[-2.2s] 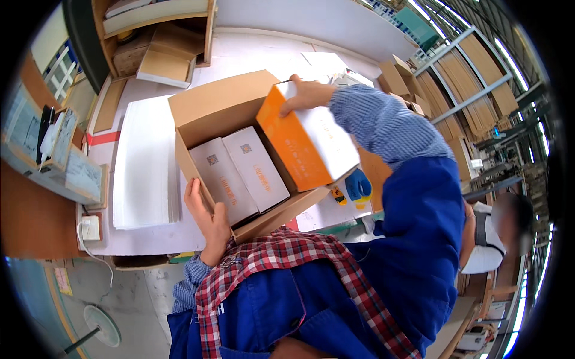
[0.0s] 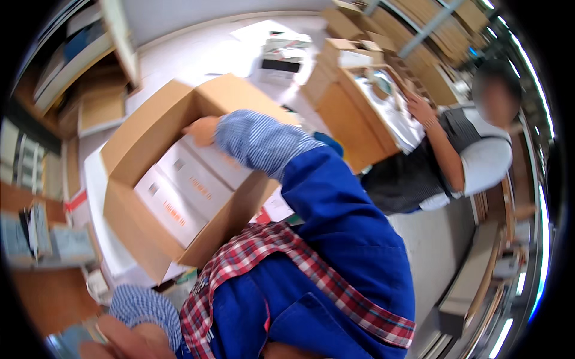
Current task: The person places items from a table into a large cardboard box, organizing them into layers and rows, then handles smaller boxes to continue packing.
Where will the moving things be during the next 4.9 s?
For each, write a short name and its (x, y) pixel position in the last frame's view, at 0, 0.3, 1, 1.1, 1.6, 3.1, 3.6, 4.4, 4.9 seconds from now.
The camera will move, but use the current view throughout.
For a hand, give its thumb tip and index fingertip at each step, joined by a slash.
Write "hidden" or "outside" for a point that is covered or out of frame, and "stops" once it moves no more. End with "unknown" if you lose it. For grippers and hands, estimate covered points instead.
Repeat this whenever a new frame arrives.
right hand: (202, 138)/(189, 132) (220, 119)/(216, 96) (222, 126)/(222, 117) (223, 126)/(222, 117) stops

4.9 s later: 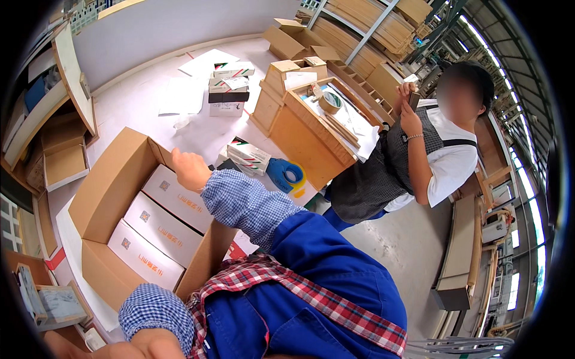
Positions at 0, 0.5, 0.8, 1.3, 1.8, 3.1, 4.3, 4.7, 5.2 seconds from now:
right hand: (183, 168)/(181, 159) (183, 168)/(181, 160) (182, 168)/(180, 160) (183, 168)/(181, 160) (182, 167)/(180, 159) (185, 168)/(182, 160) (176, 235)/(169, 232) (180, 232)/(181, 228) (252, 150)/(256, 145)

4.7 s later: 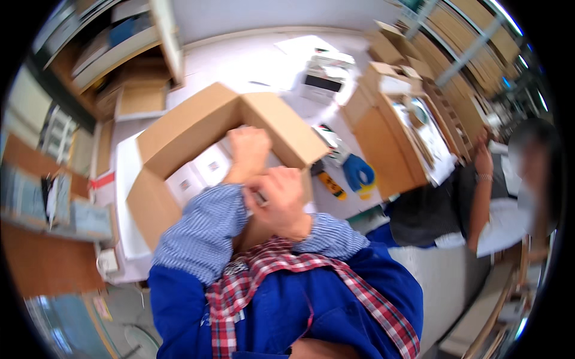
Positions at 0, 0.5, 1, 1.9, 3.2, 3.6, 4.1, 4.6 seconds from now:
pair of small white boxes with red and green stripes: (332, 142) (332, 142) (332, 142) (322, 136) (189, 172) (184, 168) (192, 167) (182, 169)
left hand: (257, 145)/(256, 141) (264, 216)/(257, 192) (241, 231)/(236, 223) (242, 240)/(238, 234) (150, 190)/(146, 185) (166, 181)/(152, 173) (187, 195)/(179, 179) (211, 178)/(207, 163)
right hand: (248, 190)/(252, 186) (337, 139)/(342, 135) (295, 170)/(314, 148) (328, 143)/(334, 138) (207, 183)/(189, 166) (197, 190)/(182, 175) (220, 160)/(211, 155) (253, 101)/(245, 92)

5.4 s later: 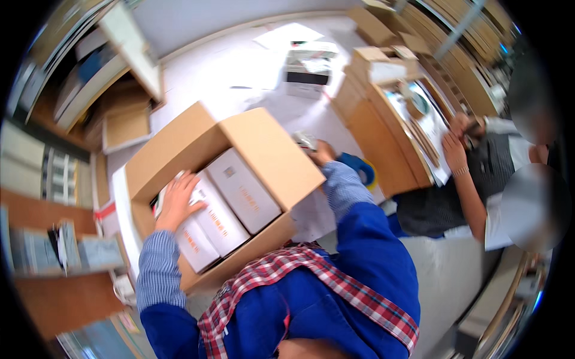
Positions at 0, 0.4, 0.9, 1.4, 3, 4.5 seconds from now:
pair of small white boxes with red and green stripes: (171, 195) (186, 194) (171, 202) stops
small white box with red and green stripes: (305, 143) (325, 105) (192, 212) (210, 243) (190, 217) (185, 227)
left hand: (205, 206)/(198, 179) (190, 176)/(183, 163) (175, 219)/(184, 205) (204, 247)/(194, 237) (172, 244)/(163, 234) (291, 221)/(295, 197)
right hand: (309, 154)/(315, 144) (328, 131)/(335, 108) (227, 221)/(224, 165) (231, 223)/(232, 204) (214, 220)/(209, 203) (317, 160)/(333, 147)

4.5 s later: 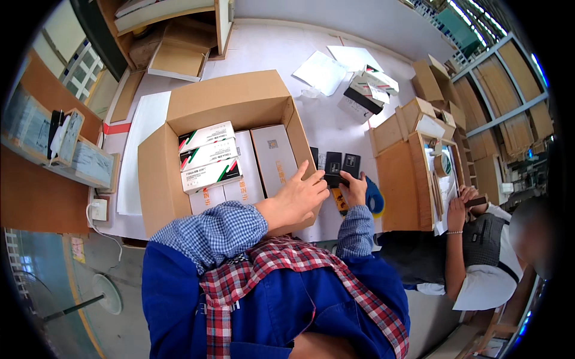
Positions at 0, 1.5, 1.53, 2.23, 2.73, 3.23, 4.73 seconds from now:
small black box: (333, 167) (243, 136) (244, 135) (243, 136) (243, 132) (253, 134) (242, 131)
small black box: (351, 166) (272, 125) (270, 126) (270, 131) stops
small black box: (314, 157) hidden hidden hidden hidden hidden (375, 145)
left hand: (309, 213)/(323, 192) (321, 202)/(332, 188) (321, 202)/(331, 188) (320, 183)/(319, 177) (254, 140)/(228, 128) (243, 140)/(238, 137) (255, 150)/(266, 131)
right hand: (342, 172)/(358, 167) (265, 146)/(291, 116) (263, 147)/(288, 119) (324, 163)/(331, 157) (304, 168)/(317, 158) (309, 169)/(320, 160) (370, 165)/(392, 133)

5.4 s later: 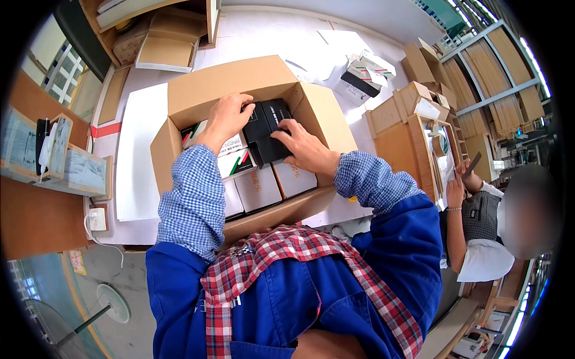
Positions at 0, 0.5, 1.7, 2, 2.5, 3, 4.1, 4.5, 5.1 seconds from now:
small black box: (255, 122) (256, 121) (248, 118) (249, 120) (249, 120) (248, 114) (255, 115) (256, 116) (266, 117)
small black box: (277, 115) (277, 115) (277, 111) (276, 114) (276, 114) (276, 114) (273, 113) (279, 127) (286, 145)
small black box: (272, 149) (268, 150) (283, 146) (280, 148) (269, 149) (269, 150) (290, 172) stops
left hand: (250, 105)/(249, 99) (252, 132)/(244, 113) (285, 162)/(284, 120) (285, 160)/(286, 136) (237, 125)/(234, 119) (261, 139)/(275, 125) (265, 130)/(243, 102) (269, 140)/(259, 110) (250, 126)/(262, 110)
right hand: (284, 164)/(276, 129) (277, 168)/(296, 120) (343, 151)/(350, 140) (318, 166)/(327, 146) (328, 145)/(339, 123) (279, 157)/(273, 143) (269, 132)/(287, 100) (285, 149)/(296, 122) (286, 158)/(298, 131)

